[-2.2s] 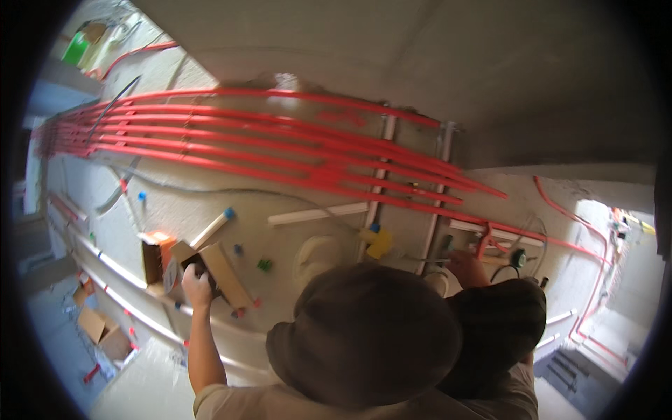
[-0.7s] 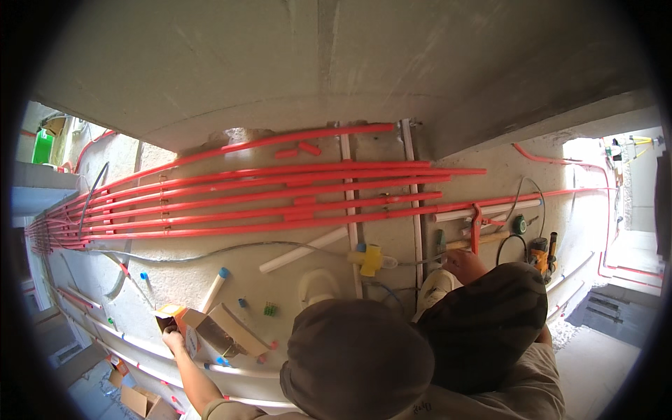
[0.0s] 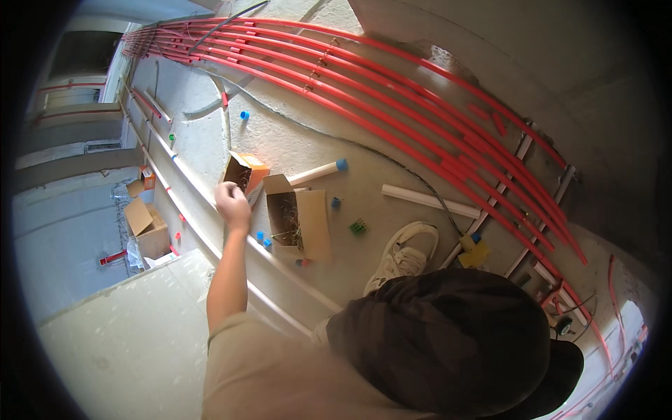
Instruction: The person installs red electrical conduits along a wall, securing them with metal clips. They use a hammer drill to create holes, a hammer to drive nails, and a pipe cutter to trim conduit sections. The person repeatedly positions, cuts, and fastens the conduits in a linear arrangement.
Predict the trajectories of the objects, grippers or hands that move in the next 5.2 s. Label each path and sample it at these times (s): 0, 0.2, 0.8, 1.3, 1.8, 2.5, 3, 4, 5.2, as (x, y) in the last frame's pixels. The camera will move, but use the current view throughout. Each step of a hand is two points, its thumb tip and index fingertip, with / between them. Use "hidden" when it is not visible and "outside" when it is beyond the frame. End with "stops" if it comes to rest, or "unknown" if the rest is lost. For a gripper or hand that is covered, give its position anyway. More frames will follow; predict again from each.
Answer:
wooden-handled hammer: (534, 303) (534, 303) (534, 303) (534, 303) (534, 303) (537, 307) (537, 310) (558, 213) (556, 256)
bunch of metal hook clips: hidden hidden (279, 214) (300, 208) (498, 243) (515, 219) (532, 166) (538, 175) (550, 187)
left hand: (238, 190)/(232, 182) (294, 214)/(288, 205) (271, 210)/(266, 212) (294, 203)/(291, 200) (502, 244)/(503, 237) (511, 221)/(517, 220) (534, 174)/(534, 169) (537, 175)/(537, 172) (550, 190)/(550, 187)
right hand: (507, 306)/(510, 301) (508, 305)/(510, 300) (506, 305)/(508, 300) (503, 306)/(504, 302) (526, 310)/(530, 309) (512, 302)/(517, 291) (523, 306)/(529, 298) (541, 239)/(544, 242) (543, 279)/(545, 282)

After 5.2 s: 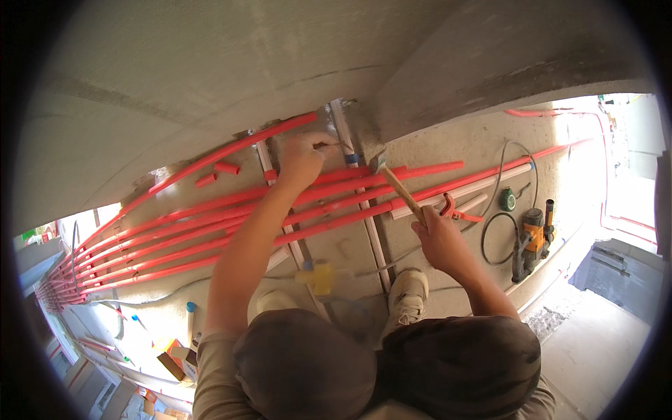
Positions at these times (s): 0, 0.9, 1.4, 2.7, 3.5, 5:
wooden-handled hammer: (402, 192) (399, 191) (406, 181) (403, 172) (389, 181) (404, 183)
bunch of metal hook clips: (330, 145) (350, 159) (351, 159) (347, 158) (350, 158) hidden
left hand: (332, 149)/(330, 146) (348, 158)/(348, 156) (347, 159)/(346, 159) (345, 162)/(348, 154) (348, 157)/(348, 156) (344, 170)/(351, 135)
right hand: (415, 222)/(423, 219) (412, 225)/(413, 220) (421, 218)/(423, 201) (418, 202)/(427, 201) (410, 216)/(420, 212) (414, 211)/(425, 208)

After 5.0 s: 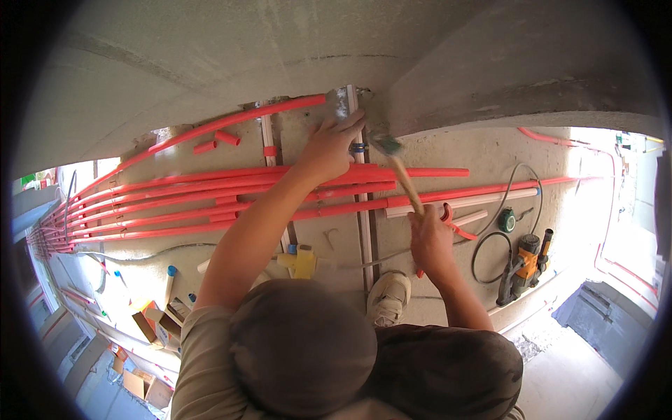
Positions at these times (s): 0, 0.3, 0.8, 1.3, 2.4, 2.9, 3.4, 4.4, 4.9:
wooden-handled hammer: (405, 183) (410, 178) (393, 178) (400, 169) (348, 170) (367, 165) (361, 165) (348, 154) (349, 156)
bunch of metal hook clips: hidden hidden hidden hidden (267, 170) (310, 125) (312, 124) (313, 126) (249, 131)
left hand: (346, 159)/(360, 124) (344, 158)/(360, 124) (341, 154)/(361, 122) (342, 153)/(360, 123) (271, 176)/(274, 168) (314, 128)/(314, 127) (308, 128)/(305, 106) (309, 132)/(308, 102) (256, 131)/(257, 124)
right hand: (410, 213)/(421, 212) (408, 213)/(420, 215) (405, 215)/(418, 214) (411, 208)/(421, 208) (367, 210)/(380, 202) (371, 211)/(383, 215) (366, 207)/(377, 208) (362, 198)/(375, 192) (358, 200)/(369, 195)

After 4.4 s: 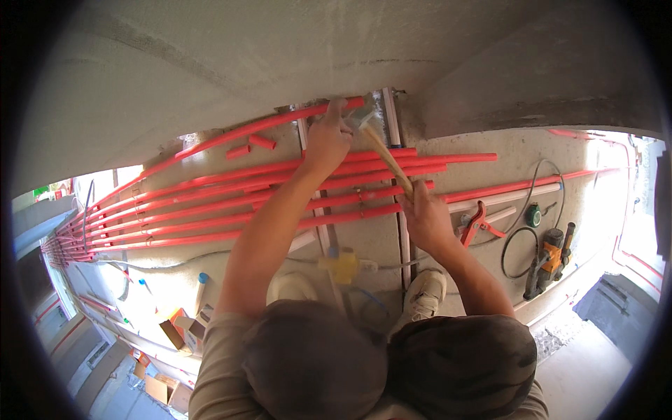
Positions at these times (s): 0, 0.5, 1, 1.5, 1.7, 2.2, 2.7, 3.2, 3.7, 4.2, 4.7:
wooden-handled hammer: (385, 155) (387, 157) (372, 188) (374, 187) (374, 187) (370, 173) (374, 165) (380, 164) (369, 175) (363, 171) (358, 139)
bunch of metal hook clips: (348, 128) (284, 134) (300, 156) (311, 155) (310, 154) (315, 151) (313, 149) (311, 147) (315, 148) (315, 148) hidden
left hand: (344, 134)/(342, 104) (291, 135)/(292, 127) (299, 157)/(301, 151) (302, 158)/(308, 154) (300, 159)/(307, 154) (308, 157)/(315, 153) (319, 152)/(321, 146) (309, 152)/(313, 143) (306, 146)/(308, 142) (308, 148)/(306, 131) (278, 136)/(274, 119)
right hand: (400, 198)/(412, 192) (398, 201)/(408, 196) (388, 227)/(402, 222) (388, 225)/(402, 222) (389, 225)/(403, 222) (394, 216)/(404, 209) (398, 191)/(395, 174) (396, 206)/(403, 197) (384, 204)/(395, 194) (388, 203)/(397, 193) (389, 173)/(401, 166)

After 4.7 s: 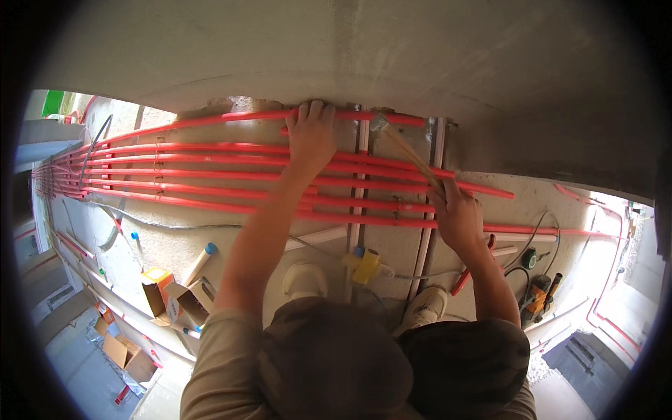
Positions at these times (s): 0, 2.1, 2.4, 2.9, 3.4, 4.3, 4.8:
wooden-handled hammer: (412, 154) (401, 173) (399, 173) (408, 168) (402, 176) (397, 260) (398, 263)
long red conduit: (257, 115) (262, 149) (262, 148) (258, 147) (260, 147) (279, 125) (300, 121)
left hand: (333, 129)/(335, 112) (327, 153)/(321, 160) (328, 152)/(321, 159) (329, 149)/(322, 156) (329, 151)/(322, 157) (317, 140)/(315, 117) (368, 172)/(371, 156)
right hand: (432, 191)/(442, 188) (415, 208)/(426, 205) (416, 208)/(428, 207) (423, 203)/(435, 200) (420, 204)/(433, 201) (417, 284)/(426, 273) (424, 272)/(432, 257)

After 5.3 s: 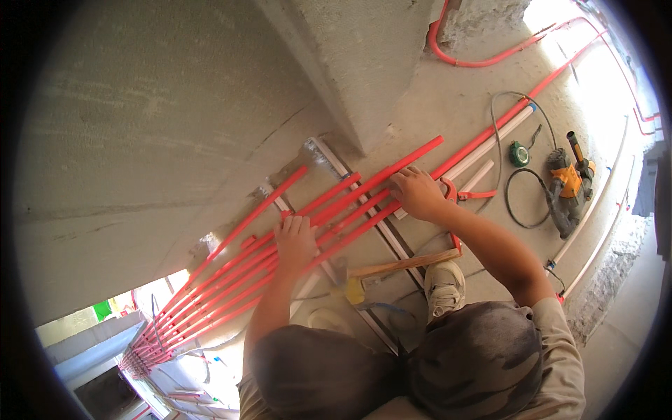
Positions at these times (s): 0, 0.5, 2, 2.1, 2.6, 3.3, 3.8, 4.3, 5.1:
orange and grey hammer drill: (567, 183) (567, 183) (567, 183) (567, 183) (578, 179) (589, 334) (525, 312) (639, 113) outside
red pipe welding tool: hidden hidden (541, 322) (541, 322) (541, 322) (541, 322) (541, 322) (541, 322) (518, 326)
left hand: (313, 228)/(306, 218) (303, 220)/(298, 209) (304, 264)/(290, 263) (303, 258)/(292, 258) (264, 287)/(258, 287) outside (505, 406)/(498, 360) unknown
right hand: (396, 193)/(392, 179) (393, 202)/(387, 187) (516, 197)/(511, 196) (535, 201)/(526, 201) (572, 190)/(572, 188) (562, 387)/(580, 350) outside/(500, 411) (532, 351)/(523, 339) (524, 305)/(531, 305)

